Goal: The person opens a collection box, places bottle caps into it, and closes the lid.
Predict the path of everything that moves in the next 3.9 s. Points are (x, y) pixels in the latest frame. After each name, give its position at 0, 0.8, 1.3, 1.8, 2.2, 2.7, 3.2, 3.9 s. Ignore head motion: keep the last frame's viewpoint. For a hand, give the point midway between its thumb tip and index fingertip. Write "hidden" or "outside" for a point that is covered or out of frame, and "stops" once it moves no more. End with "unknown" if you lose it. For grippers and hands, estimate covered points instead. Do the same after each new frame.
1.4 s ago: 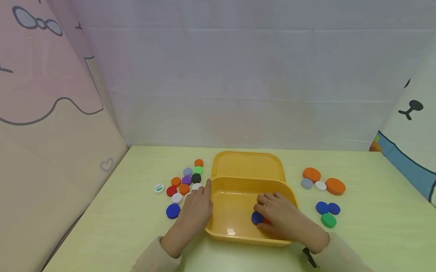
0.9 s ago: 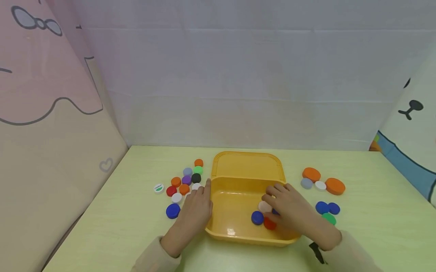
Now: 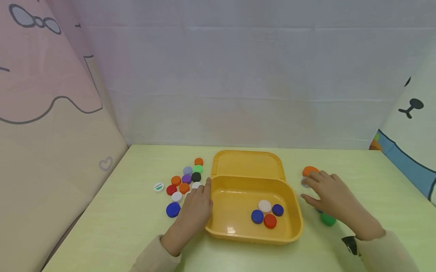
blue bottle cap: hidden (321, 205) (321, 206) (320, 205) (317, 198) (306, 190) (280, 194) (257, 198)
right hand: (302, 193) (319, 207) (321, 210) (319, 209) (316, 202) (306, 193) (280, 196) (256, 200)

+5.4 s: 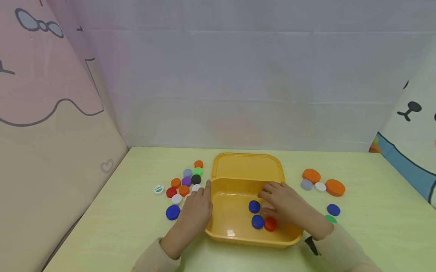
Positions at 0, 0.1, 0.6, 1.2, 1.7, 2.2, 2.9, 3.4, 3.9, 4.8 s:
green bottle cap: (330, 220) (330, 220) (330, 220) (330, 220) (330, 220) (331, 222) (331, 223) (324, 214) (310, 198) (268, 197)
right hand: (259, 205) (262, 204) (279, 198) (306, 204) (320, 219) (326, 227) (329, 226) (324, 219) (310, 202) (269, 201)

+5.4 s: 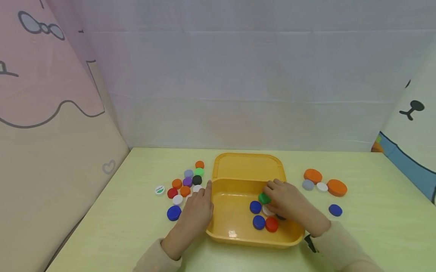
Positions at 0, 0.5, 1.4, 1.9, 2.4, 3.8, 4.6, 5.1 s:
right hand: (266, 201) (263, 200) (266, 200) (272, 196) (290, 193) (332, 210) (336, 214) (333, 211)

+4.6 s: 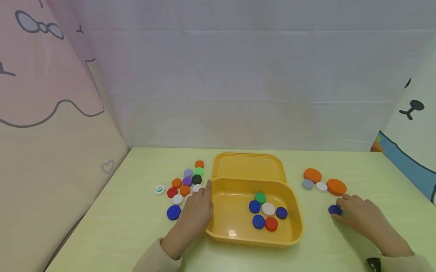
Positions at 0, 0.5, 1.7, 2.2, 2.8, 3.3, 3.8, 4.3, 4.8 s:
dark blue bottle cap: (334, 210) (332, 207) (289, 197) (273, 201) stops
right hand: (335, 213) (332, 211) (290, 201) (274, 206) (273, 204) (274, 203) (276, 197) (288, 181) (301, 178)

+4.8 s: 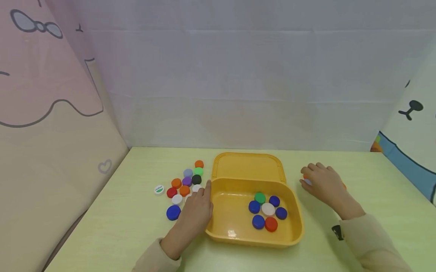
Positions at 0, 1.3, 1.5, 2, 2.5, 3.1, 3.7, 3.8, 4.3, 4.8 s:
lavender bottle cap: (307, 183) (307, 184) (306, 184) (307, 183) (306, 184) (306, 185) (306, 182) (304, 182) (291, 186) (280, 207)
right hand: (301, 178) (308, 187) (308, 187) (308, 186) (308, 186) (308, 187) (307, 186) (306, 186) (293, 190) (282, 211)

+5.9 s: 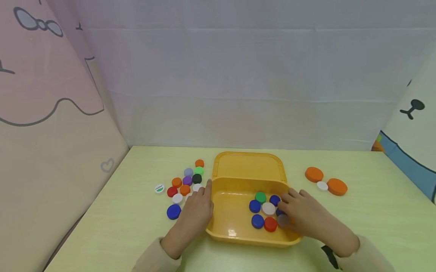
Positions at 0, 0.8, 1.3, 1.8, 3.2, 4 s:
small white bottle cap: (322, 186) hidden hidden (322, 184) (320, 185) (302, 181)
right hand: (281, 219) (290, 193) (306, 185) (319, 185) (320, 187) (303, 186)

